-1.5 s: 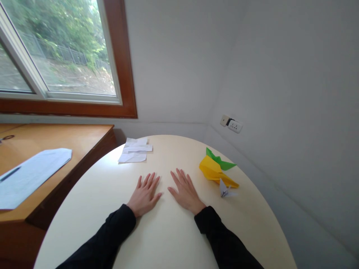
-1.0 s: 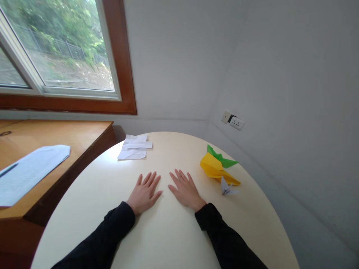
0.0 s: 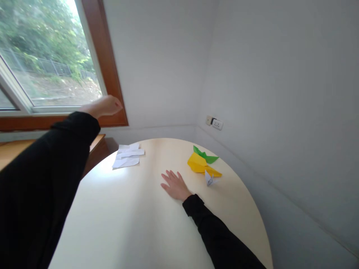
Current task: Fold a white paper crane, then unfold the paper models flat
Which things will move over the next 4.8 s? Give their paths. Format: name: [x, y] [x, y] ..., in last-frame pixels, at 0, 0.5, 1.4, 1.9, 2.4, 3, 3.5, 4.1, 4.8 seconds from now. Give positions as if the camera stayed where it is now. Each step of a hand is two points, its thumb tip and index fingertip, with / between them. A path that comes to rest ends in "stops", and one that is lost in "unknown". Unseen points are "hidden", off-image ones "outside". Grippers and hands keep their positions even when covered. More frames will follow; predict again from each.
yellow paper airplane sheet: [200, 165] [200, 165] [200, 165] [200, 165] [204, 164] [188, 156] [156, 177] [151, 182] [148, 181]
left hand: [127, 92]/[120, 98] [167, 100]/[161, 101] [153, 189]/[150, 198] [152, 189]/[150, 199] [152, 190]/[149, 199] [152, 189]/[149, 198] [139, 178]/[141, 171] [140, 180]/[143, 171] [142, 181]/[145, 176]
right hand: [163, 184]/[163, 174] [168, 179]/[165, 171] [188, 170]/[196, 161] [189, 171]/[197, 163] [192, 173]/[194, 164] [180, 177]/[178, 164] [155, 200]/[146, 186] [154, 203]/[143, 197] [154, 206]/[144, 200]

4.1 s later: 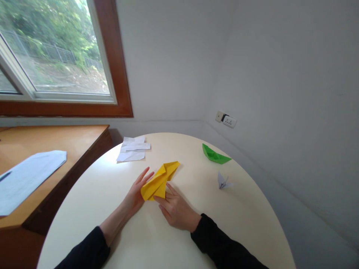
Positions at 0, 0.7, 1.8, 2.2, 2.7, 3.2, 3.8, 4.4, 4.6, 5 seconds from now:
yellow paper airplane sheet: [159, 182] [154, 179] [151, 180] [149, 179] [148, 178] [147, 179] [152, 182] [156, 188] [155, 187] [154, 181]
left hand: [146, 179]/[149, 168] [148, 179]/[151, 173] [145, 178]/[150, 172] [140, 177]/[144, 171] [136, 177]/[138, 170] [134, 177]/[136, 170] [143, 179]/[148, 174] [148, 181]/[151, 176] [148, 181]/[151, 176] [145, 179]/[149, 174]
right hand: [162, 205]/[150, 197] [162, 208]/[151, 201] [170, 190]/[162, 185] [169, 190]/[161, 185] [171, 188]/[164, 185] [172, 188]/[165, 188] [178, 177]/[175, 171] [174, 185]/[167, 178] [175, 185]/[167, 178] [175, 181]/[168, 180]

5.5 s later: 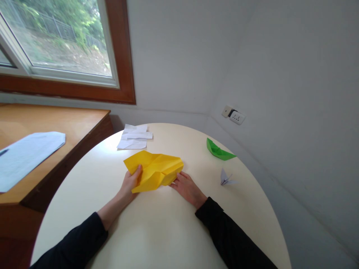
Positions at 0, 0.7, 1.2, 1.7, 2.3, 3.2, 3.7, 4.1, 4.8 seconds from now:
yellow paper airplane sheet: [154, 170] [151, 173] [151, 178] [150, 180] [151, 188] [152, 192] stops
left hand: [142, 166]/[146, 164] [140, 164]/[142, 164] [137, 163]/[139, 163] [137, 162]/[138, 164] [142, 164]/[144, 166] [147, 168]/[146, 174] stops
right hand: [176, 173]/[171, 171] [177, 172]/[174, 172] [176, 175]/[180, 179] [174, 179]/[180, 182] [180, 170]/[182, 177] [176, 173]/[169, 178] [174, 175]/[170, 175] [174, 180]/[169, 171] [176, 174]/[171, 173]

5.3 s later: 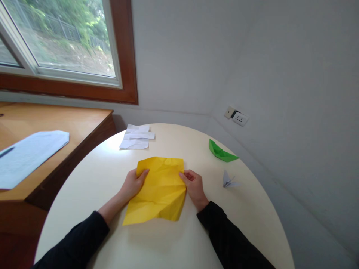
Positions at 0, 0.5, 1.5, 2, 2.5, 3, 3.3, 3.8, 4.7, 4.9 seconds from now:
yellow paper airplane sheet: [158, 190] [159, 194] [157, 195] [153, 194] [150, 196] [148, 190] [148, 188] [147, 185] stops
left hand: [150, 170]/[149, 175] [152, 171]/[152, 176] [152, 171]/[154, 172] [143, 172]/[144, 173] [131, 176]/[128, 159] [171, 195]/[170, 179] [170, 195]/[170, 181] [169, 189]/[170, 176] [164, 181]/[164, 171] [162, 180]/[162, 171]
right hand: [178, 173]/[180, 174] [182, 179]/[177, 171] [178, 173]/[171, 174] [189, 182]/[187, 171] [182, 184]/[182, 175] [182, 185]/[180, 174] [186, 189]/[181, 173] [192, 180]/[186, 165] [186, 181]/[186, 167] [187, 183]/[186, 169]

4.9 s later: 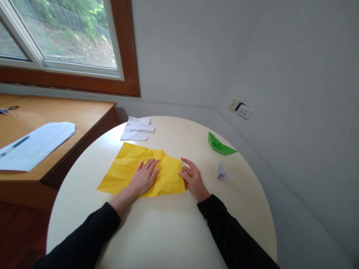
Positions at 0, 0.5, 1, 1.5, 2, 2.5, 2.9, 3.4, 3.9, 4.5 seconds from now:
yellow paper airplane sheet: [142, 172] [143, 173] [146, 177] [149, 178] stops
left hand: [158, 169]/[159, 161] [164, 179]/[162, 164] [168, 188]/[167, 169] [168, 187]/[171, 172] [168, 183]/[171, 169] [165, 179]/[167, 166] [166, 182]/[168, 168] [167, 184]/[168, 170] [165, 182]/[167, 169] [160, 178]/[162, 167]
right hand: [179, 172]/[181, 159] [181, 171]/[180, 159] [176, 174]/[176, 161] [177, 174]/[177, 163] [180, 169]/[178, 173] [184, 169]/[183, 166] [188, 166]/[186, 161] [192, 164]/[191, 156] [167, 181]/[165, 166] [167, 180]/[170, 167]

